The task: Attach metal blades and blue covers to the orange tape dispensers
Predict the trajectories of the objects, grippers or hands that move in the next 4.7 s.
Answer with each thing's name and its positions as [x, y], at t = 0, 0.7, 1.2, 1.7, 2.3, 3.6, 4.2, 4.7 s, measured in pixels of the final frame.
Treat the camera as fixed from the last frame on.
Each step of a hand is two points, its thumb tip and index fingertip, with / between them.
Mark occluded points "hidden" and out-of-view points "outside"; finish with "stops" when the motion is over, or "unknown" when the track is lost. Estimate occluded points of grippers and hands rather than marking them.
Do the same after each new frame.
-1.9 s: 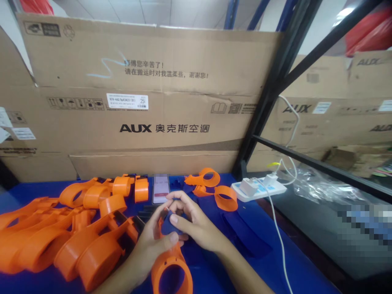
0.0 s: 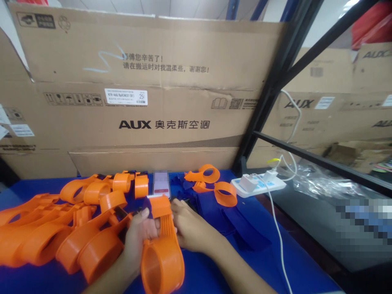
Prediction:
orange tape dispenser: [162, 249] [172, 229] [175, 227] [175, 225] [172, 221] [160, 203] [165, 201] [178, 230]
small blue side cover: [147, 209] [153, 203] [154, 202] [153, 204] [153, 206] hidden hidden hidden
left hand: [150, 206]/[167, 204] [160, 201]/[156, 192] [160, 200]/[155, 194] [160, 202]/[155, 194] [157, 204]/[149, 190] [158, 206]/[147, 189] [161, 210]/[153, 188] [158, 203]/[161, 203]
right hand: [167, 225]/[166, 226] [177, 192]/[175, 190] [171, 202]/[169, 192] [172, 202]/[168, 192] [172, 207]/[168, 190] [166, 220]/[168, 193] [172, 212]/[175, 185] [178, 195]/[174, 210]

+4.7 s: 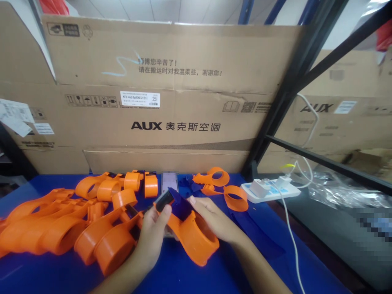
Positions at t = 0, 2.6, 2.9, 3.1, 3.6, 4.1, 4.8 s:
orange tape dispenser: [190, 231] hidden [137, 265] [131, 254] [137, 242] [134, 244] [130, 248]
orange tape dispenser: [116, 245] [103, 251] [105, 244] [104, 234] [109, 224] [129, 245] [222, 197]
left hand: [170, 203]/[172, 204] [118, 209]/[117, 222] [115, 202]/[116, 218] [114, 196]/[114, 211] [115, 191]/[116, 203] [137, 209]/[135, 219] [201, 224]/[190, 200]

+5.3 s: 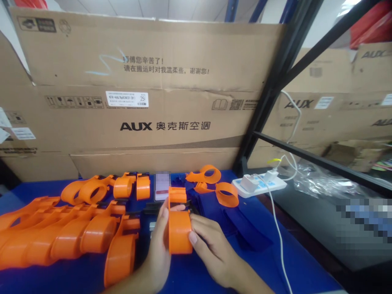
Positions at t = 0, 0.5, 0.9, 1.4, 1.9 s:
orange tape dispenser: [179, 224] [182, 252] [179, 252] [167, 246] [161, 241]
left hand: [167, 208]/[176, 203] [180, 244]/[178, 233] [172, 235]/[174, 232] [161, 222]/[169, 230] [155, 210]/[160, 220]
right hand: [190, 234]/[184, 241] [179, 192]/[182, 201] [180, 221]/[183, 220] [177, 220]/[176, 222] [179, 196]/[179, 200]

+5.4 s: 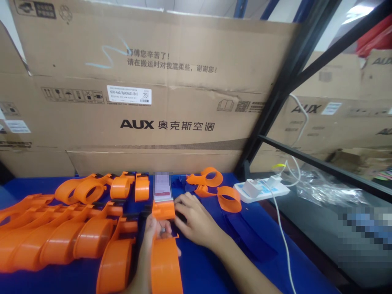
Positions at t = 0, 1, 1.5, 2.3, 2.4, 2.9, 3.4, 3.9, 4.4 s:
orange tape dispenser: [165, 249] [173, 246] [173, 249] [170, 249] [170, 250] [170, 252] [170, 253] [172, 257] [177, 257]
dark metal blade: hidden [182, 189] [171, 207] [167, 207] [168, 206] [169, 207] [171, 208] [174, 216] [172, 213]
left hand: [158, 214]/[166, 230] [166, 214]/[168, 212] [169, 214]/[170, 212] [163, 215]/[173, 224] [163, 215]/[173, 225] [165, 214]/[172, 226] [165, 215]/[173, 229] [171, 217]/[169, 223] [175, 219]/[169, 219]
right hand: [174, 213]/[170, 213] [185, 195]/[185, 190] [179, 211]/[174, 204] [187, 196]/[183, 189] [191, 193]/[188, 186] [191, 200]/[190, 199] [187, 200]/[189, 196] [187, 200]/[188, 198] [187, 197]/[187, 194]

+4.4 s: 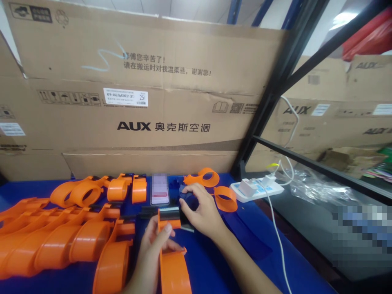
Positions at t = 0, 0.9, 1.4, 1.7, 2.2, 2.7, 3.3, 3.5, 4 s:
orange tape dispenser: [173, 257] [173, 259] [171, 258] [170, 257] [171, 258] [170, 259] [172, 258] [173, 257] [182, 265]
dark metal blade: [169, 214] [164, 216] [162, 214] [161, 213] [162, 213] [163, 213] [162, 212] [161, 212] [166, 214]
small blue side cover: [190, 200] [179, 212] [179, 214] [176, 215] [176, 217] [174, 219] [172, 219] [172, 219] [173, 215]
left hand: [171, 219]/[166, 220] [173, 218]/[166, 211] [170, 216]/[164, 208] [169, 216]/[164, 207] [169, 218]/[164, 208] [169, 218]/[164, 206] [169, 218]/[163, 204] [169, 216]/[163, 203] [178, 219]/[176, 212]
right hand: [184, 198]/[183, 194] [180, 219]/[174, 201] [174, 214]/[177, 208] [170, 221]/[179, 212] [176, 220]/[186, 223] [175, 222]/[186, 225] [174, 222]/[183, 223] [174, 221]/[183, 223] [178, 204]/[172, 200]

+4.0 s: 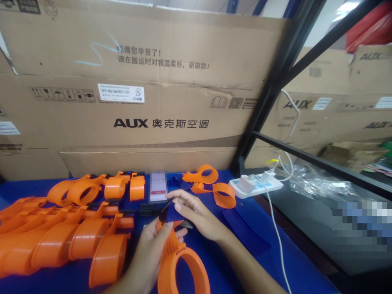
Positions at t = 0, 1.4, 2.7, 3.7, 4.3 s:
orange tape dispenser: [179, 261] [174, 259] [172, 257] [179, 260] [172, 252]
small blue side cover: [171, 212] [167, 215] [163, 216] [171, 230] [157, 219]
long blue plastic cover: hidden hidden hidden [186, 205] [181, 213]
left hand: [175, 216]/[175, 209] [171, 215]/[177, 217] [168, 214]/[174, 218] [174, 226]/[176, 212] [161, 211]/[173, 207]
right hand: [175, 201]/[169, 197] [170, 212]/[180, 207] [198, 197]/[194, 195] [183, 193]/[182, 190] [180, 202]/[171, 188]

